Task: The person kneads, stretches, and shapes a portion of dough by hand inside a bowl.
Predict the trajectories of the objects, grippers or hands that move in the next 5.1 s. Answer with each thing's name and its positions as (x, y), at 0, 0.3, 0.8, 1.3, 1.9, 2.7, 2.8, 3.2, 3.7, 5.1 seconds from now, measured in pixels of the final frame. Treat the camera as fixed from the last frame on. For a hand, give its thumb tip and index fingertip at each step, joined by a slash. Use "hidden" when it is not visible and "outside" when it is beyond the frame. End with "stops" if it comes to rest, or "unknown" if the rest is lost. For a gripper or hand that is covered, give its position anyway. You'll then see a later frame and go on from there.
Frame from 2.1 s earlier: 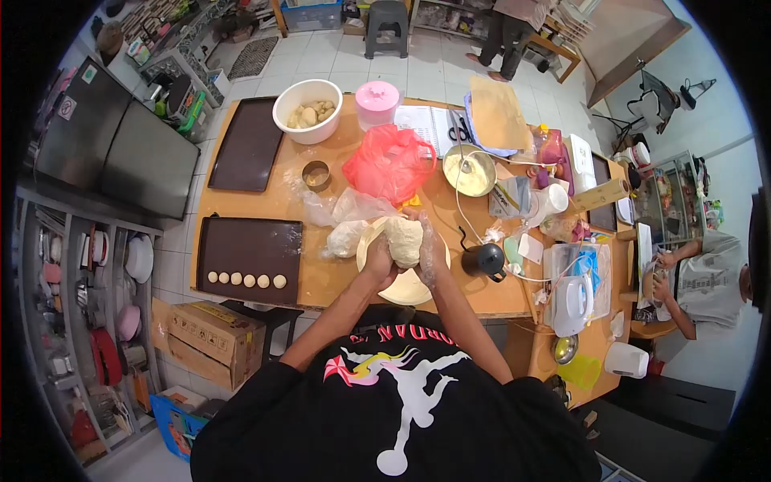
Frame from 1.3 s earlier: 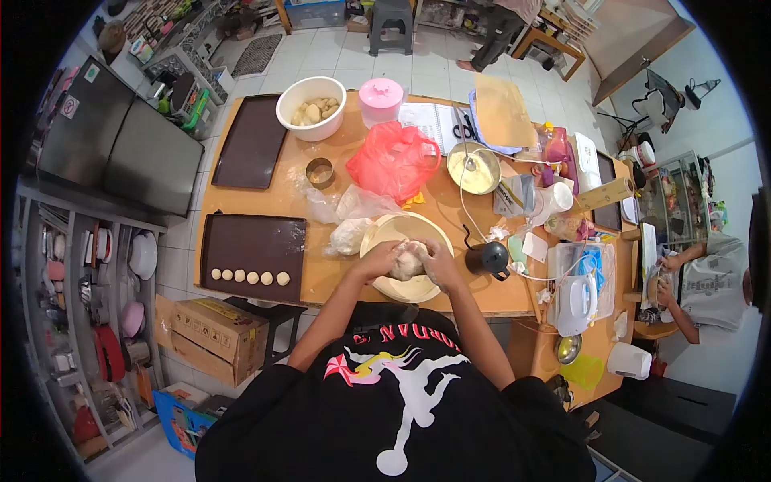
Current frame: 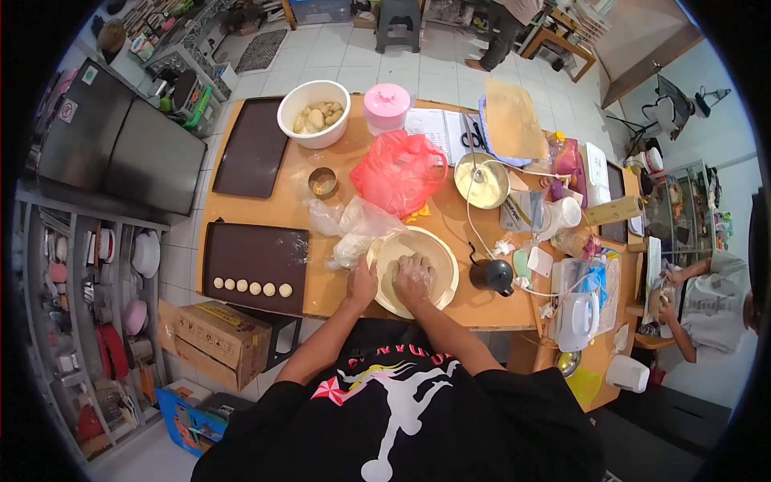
right hand: (398, 267)/(406, 263) (392, 263)/(406, 253) (408, 245)/(414, 240) (399, 263)/(406, 262) (404, 277)/(409, 273) (399, 281)/(406, 278) (399, 275)/(406, 273) (422, 253)/(415, 255) (395, 279)/(397, 267) (399, 248)/(388, 252)

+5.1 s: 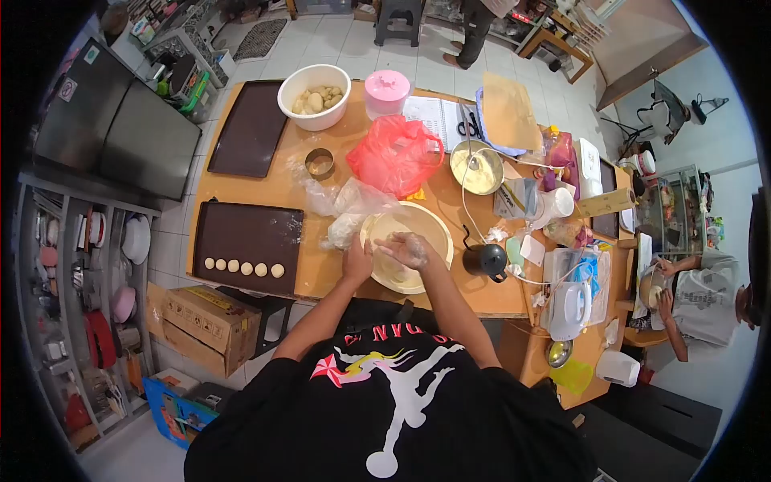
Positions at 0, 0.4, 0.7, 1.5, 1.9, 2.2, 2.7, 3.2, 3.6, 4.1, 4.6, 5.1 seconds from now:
large lump of pale dough: (399, 253) (403, 249) (403, 265) (389, 259) (385, 237) (398, 235) (397, 242) (403, 278) (389, 265) (386, 237) (394, 244) (399, 278)
right hand: (394, 229)/(382, 233) (405, 240)/(410, 230) (413, 265)/(415, 257) (378, 260)/(381, 257) (387, 235)/(391, 242) (405, 225)/(398, 223) (410, 236)/(417, 229) (410, 283)/(412, 277) (384, 274)/(390, 272) (390, 228)/(383, 234) (410, 225)/(408, 223) (407, 288)/(409, 282)

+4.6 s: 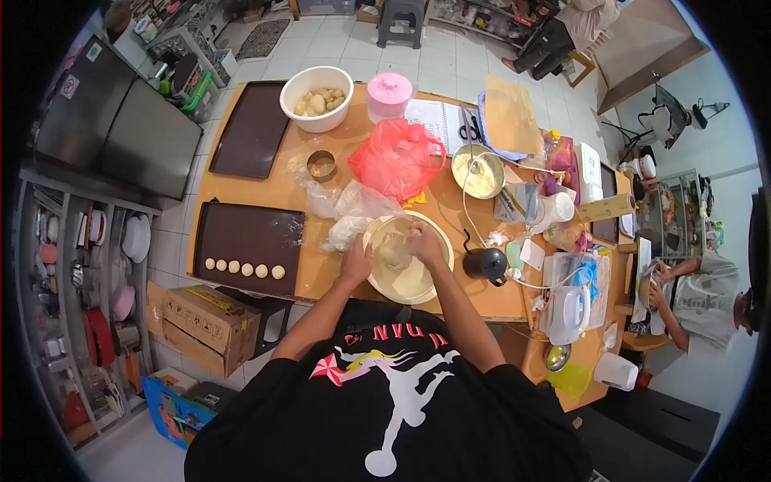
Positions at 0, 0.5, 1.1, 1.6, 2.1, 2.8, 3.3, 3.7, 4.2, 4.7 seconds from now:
large lump of pale dough: (395, 247) (399, 281) (385, 243) (397, 240) (396, 251) (403, 240) (411, 260) (400, 272) (396, 249) (399, 261)
right hand: (411, 229)/(409, 226) (407, 291)/(409, 285) (382, 234)/(386, 244) (415, 224)/(407, 224) (388, 268)/(401, 250) (408, 242)/(417, 243) (407, 264)/(407, 244) (390, 277)/(388, 265) (382, 246)/(388, 245) (403, 246)/(400, 247)

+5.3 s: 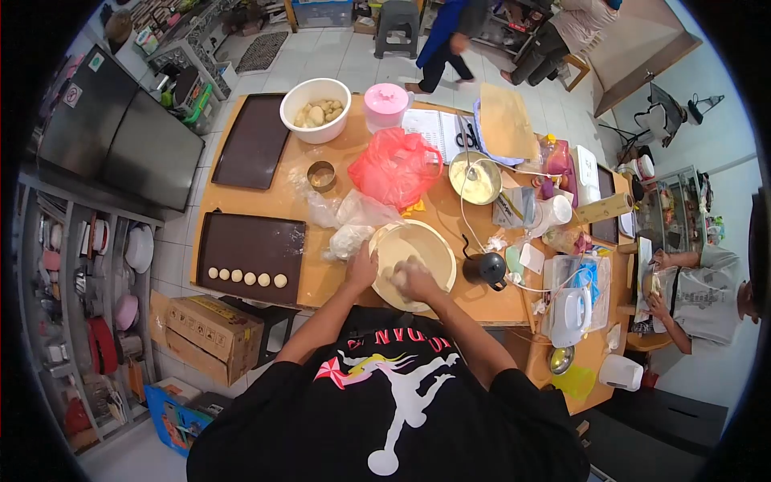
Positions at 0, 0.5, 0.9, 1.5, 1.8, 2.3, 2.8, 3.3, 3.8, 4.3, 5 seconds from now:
large lump of pale dough: (406, 275) (412, 263) (408, 268) (407, 254) (417, 258) (410, 256) (411, 253) (413, 269) (415, 276) (408, 254) (410, 248)
right hand: (390, 280)/(397, 273) (401, 264)/(404, 254) (392, 266)/(397, 263) (390, 249)/(401, 245) (415, 242)/(414, 239) (397, 251)/(402, 249) (398, 253)/(404, 247) (399, 269)/(412, 271) (398, 277)/(407, 268) (390, 247)/(399, 245) (421, 223)/(412, 227)

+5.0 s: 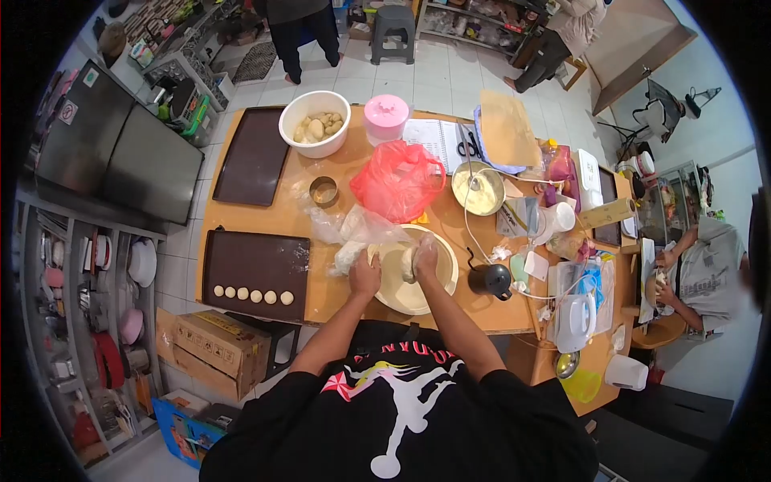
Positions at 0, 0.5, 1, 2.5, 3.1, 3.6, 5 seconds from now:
large lump of pale dough: (416, 261) (410, 273) (407, 288) (401, 261) (404, 293) (394, 272) (402, 291)
right hand: (425, 236)/(416, 240) (408, 253)/(411, 255) (408, 292)/(411, 286) (407, 259)/(409, 243) (409, 297)/(413, 295) (387, 270)/(395, 270) (412, 298)/(414, 293)

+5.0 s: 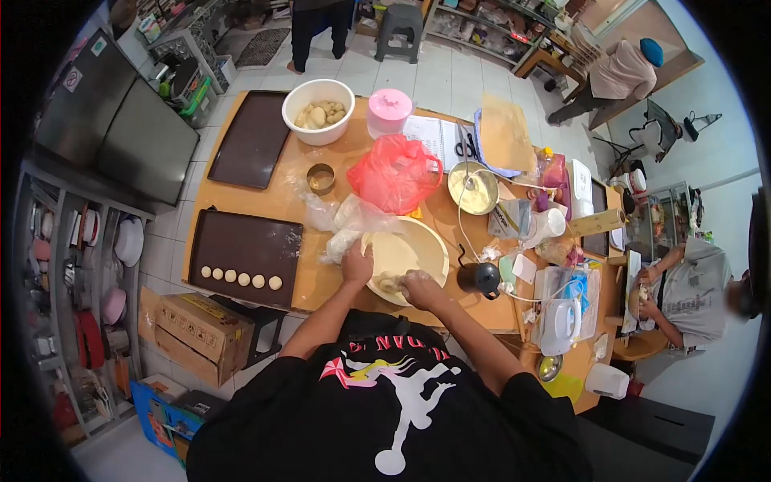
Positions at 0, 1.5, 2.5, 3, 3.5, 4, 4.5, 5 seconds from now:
large lump of pale dough: (393, 282) (397, 259) (387, 271) (385, 256) (399, 259) (388, 267) (405, 275) (408, 270)
right hand: (402, 290)/(404, 286) (409, 246)/(411, 247) (374, 270)/(382, 267) (384, 251)/(380, 254) (413, 233)/(415, 236) (378, 260)/(386, 262) (391, 277)/(399, 270) (392, 269)/(400, 266)

